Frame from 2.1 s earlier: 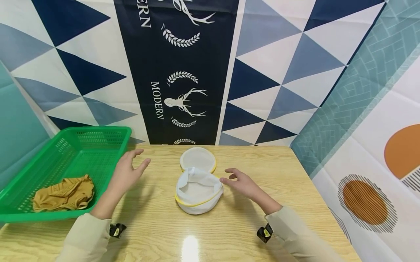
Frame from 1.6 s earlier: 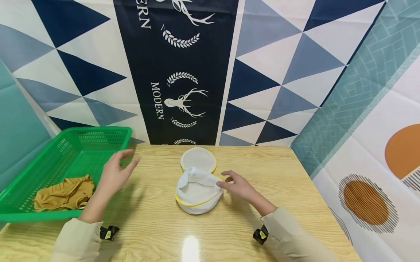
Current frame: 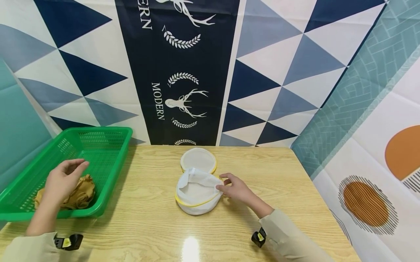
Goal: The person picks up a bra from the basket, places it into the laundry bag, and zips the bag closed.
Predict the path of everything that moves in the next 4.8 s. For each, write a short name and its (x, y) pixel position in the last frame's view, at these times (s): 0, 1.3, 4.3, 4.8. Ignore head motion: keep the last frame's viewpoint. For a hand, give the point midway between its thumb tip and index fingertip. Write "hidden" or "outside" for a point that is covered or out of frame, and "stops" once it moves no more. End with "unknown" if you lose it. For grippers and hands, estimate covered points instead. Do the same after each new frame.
left hand: (91, 162) (69, 169) unknown

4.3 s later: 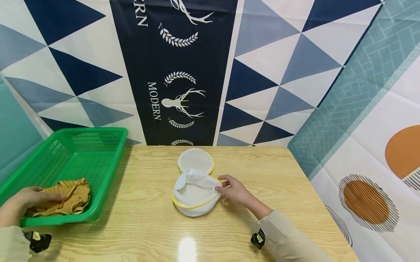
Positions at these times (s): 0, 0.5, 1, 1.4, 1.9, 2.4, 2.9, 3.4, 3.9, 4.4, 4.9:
mustard yellow bra: hidden hidden hidden (65, 176) (66, 172) (67, 169) (74, 166) (85, 163) (96, 161) (106, 160) (113, 160)

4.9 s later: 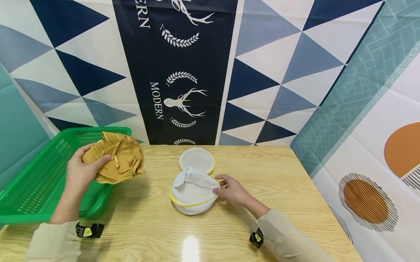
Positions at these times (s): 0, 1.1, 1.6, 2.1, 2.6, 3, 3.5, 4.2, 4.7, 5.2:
mustard yellow bra: (116, 158) (127, 160) (132, 161) (137, 162) (141, 163) (142, 163) (144, 165) (149, 167) (156, 167) (162, 168)
left hand: (108, 149) (120, 149) (125, 150) (132, 151) (136, 153) (138, 153) (140, 154) (145, 155) (152, 155) (159, 155)

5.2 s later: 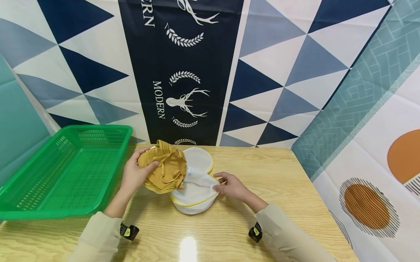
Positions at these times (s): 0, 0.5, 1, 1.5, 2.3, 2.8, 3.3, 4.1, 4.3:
mustard yellow bra: (163, 167) (168, 168) (175, 169) (181, 171) (186, 173) (187, 173) (189, 174) (191, 177) (191, 177)
white mesh laundry bag with yellow trim: (196, 188) (196, 190) (198, 191) (199, 195) (197, 198) (198, 198) (198, 199) (196, 201) (196, 201)
left hand: (161, 155) (165, 155) (172, 155) (179, 157) (185, 159) (187, 160) (189, 160) (193, 163) (194, 163)

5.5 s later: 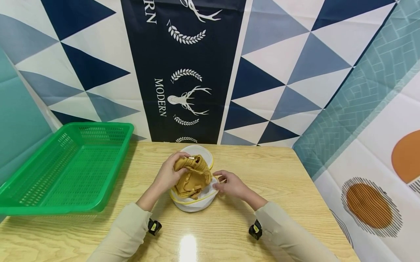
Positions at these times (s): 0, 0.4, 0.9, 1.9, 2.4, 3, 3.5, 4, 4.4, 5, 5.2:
left hand: (196, 163) (197, 164) (198, 165) (199, 167) (199, 168) (201, 169) (202, 170) (203, 172) (203, 171) (201, 167) (201, 166)

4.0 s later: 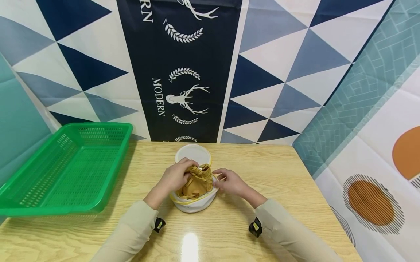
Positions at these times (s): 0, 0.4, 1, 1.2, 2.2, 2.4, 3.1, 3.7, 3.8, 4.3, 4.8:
left hand: (202, 171) (202, 170) (200, 166) (200, 165) (182, 164) (181, 166) (183, 169) (184, 172) (184, 172) (183, 172) (184, 176)

